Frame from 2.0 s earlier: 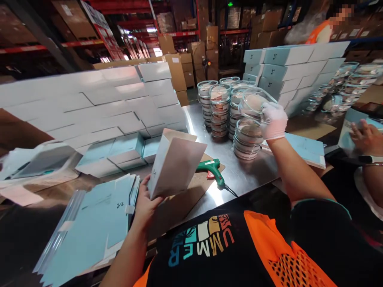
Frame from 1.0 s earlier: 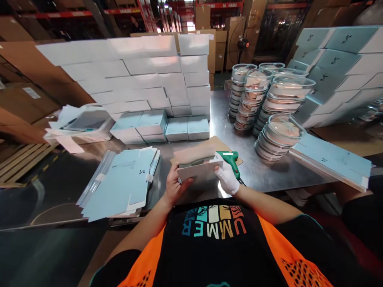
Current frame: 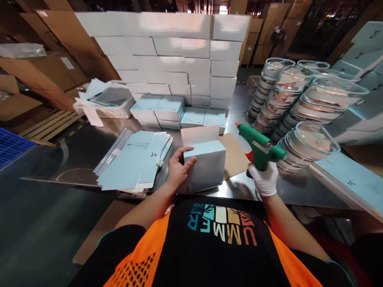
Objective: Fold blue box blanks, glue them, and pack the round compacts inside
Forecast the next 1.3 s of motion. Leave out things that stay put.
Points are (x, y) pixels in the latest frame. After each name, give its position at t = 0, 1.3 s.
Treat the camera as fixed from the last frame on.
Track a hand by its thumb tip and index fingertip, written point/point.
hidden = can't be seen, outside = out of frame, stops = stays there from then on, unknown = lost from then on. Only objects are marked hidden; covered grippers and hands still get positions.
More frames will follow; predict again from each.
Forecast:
light blue cardboard box: (204, 161) (215, 160)
left hand: (195, 157)/(192, 150) (207, 161)/(204, 154)

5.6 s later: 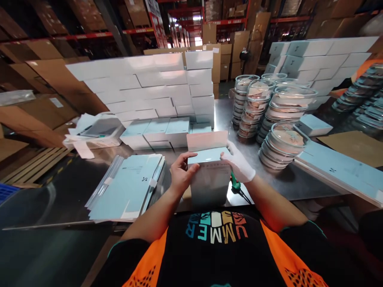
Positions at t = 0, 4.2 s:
light blue cardboard box: (209, 171) (201, 171)
left hand: (198, 162)/(194, 155) (189, 167)/(187, 161)

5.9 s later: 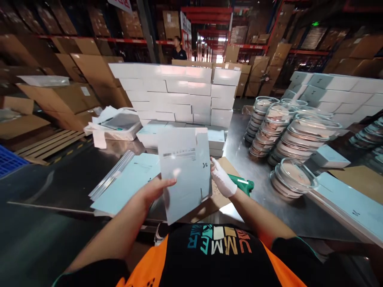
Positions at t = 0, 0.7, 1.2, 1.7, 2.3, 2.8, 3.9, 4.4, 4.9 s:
green hot glue gun: (243, 185) (243, 185) (250, 177) (257, 171) (234, 178) (241, 189) (245, 190) stops
light blue cardboard box: (186, 171) (206, 176) (198, 179) (203, 184) (213, 188) (212, 184) (208, 145) (285, 167) (246, 162)
round clear lidded container: (297, 175) (297, 175) (297, 175) (297, 175) (297, 175) (297, 175) (299, 176) (308, 171) (322, 164)
left hand: (176, 176)/(179, 166) (196, 192)/(188, 167) (178, 177)/(177, 164) (195, 177)/(188, 164) (216, 185)/(206, 170) (200, 175)/(196, 164) (192, 162)/(175, 132) (246, 182)/(247, 178) (222, 178)/(215, 160)
right hand: (211, 168)/(203, 156) (217, 168)/(219, 161) unknown

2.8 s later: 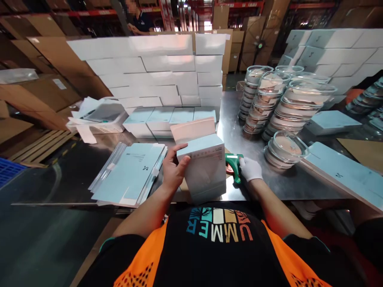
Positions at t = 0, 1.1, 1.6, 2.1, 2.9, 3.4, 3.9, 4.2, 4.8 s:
green hot glue gun: (234, 164) (238, 164) (238, 164) (238, 164) (238, 164) (238, 164) (232, 157) (251, 145) (237, 153)
light blue cardboard box: (201, 162) (178, 121) (277, 137) (237, 137) (202, 167) (198, 166) (192, 163) (195, 164) (199, 164)
round clear lidded container: (287, 147) (284, 145) (292, 138) (302, 127) (201, 166) hidden hidden hidden hidden
left hand: (189, 155)/(186, 145) (179, 142)/(154, 111) (238, 157)/(240, 153) (215, 156)/(208, 140) (198, 181)/(188, 165) (195, 177)/(188, 163) (182, 163)/(181, 156) (185, 160)/(184, 155) (191, 164)/(188, 157)
right hand: (231, 152)/(237, 161) (270, 149)/(282, 135) unknown

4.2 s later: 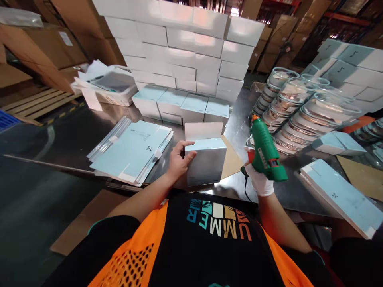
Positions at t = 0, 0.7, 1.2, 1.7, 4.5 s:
green hot glue gun: (265, 150) (247, 154) (243, 163) stops
light blue cardboard box: (205, 156) (210, 157) (213, 157) (207, 160) (153, 92)
light blue cardboard box: (133, 149) (133, 149) (133, 149) (133, 149) (205, 157)
left hand: (196, 150)/(193, 144) (201, 155)/(197, 147) (202, 156)/(199, 148) (201, 162)/(202, 157) (196, 159)/(191, 135)
right hand: (245, 163)/(244, 157) (238, 155)/(234, 163) (229, 147)/(226, 140) (219, 165)/(215, 159) (229, 165)/(218, 141)

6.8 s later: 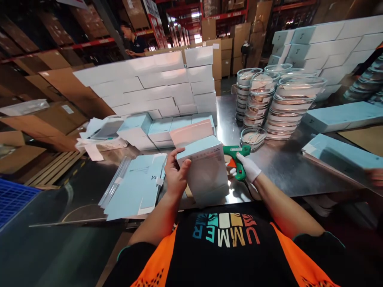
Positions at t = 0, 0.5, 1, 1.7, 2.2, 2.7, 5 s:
green hot glue gun: (238, 155) (235, 165) stops
light blue cardboard box: (202, 166) (212, 166) (212, 172) (189, 147) (209, 173) (204, 179) (201, 172)
round clear lidded container: (253, 138) (253, 138) (253, 138) (249, 137) (209, 167) (207, 175) hidden
left hand: (189, 159)/(183, 151) (202, 166)/(195, 157) (203, 182)/(205, 162) (182, 170)/(167, 159) (207, 195)/(200, 181) (200, 193)/(193, 177) (189, 171)/(189, 164)
right hand: (233, 151)/(231, 161) (219, 152)/(218, 140) (209, 177)/(201, 157) (256, 139)/(253, 138) (223, 164)/(222, 143) (221, 200)/(216, 169) (224, 154)/(222, 151)

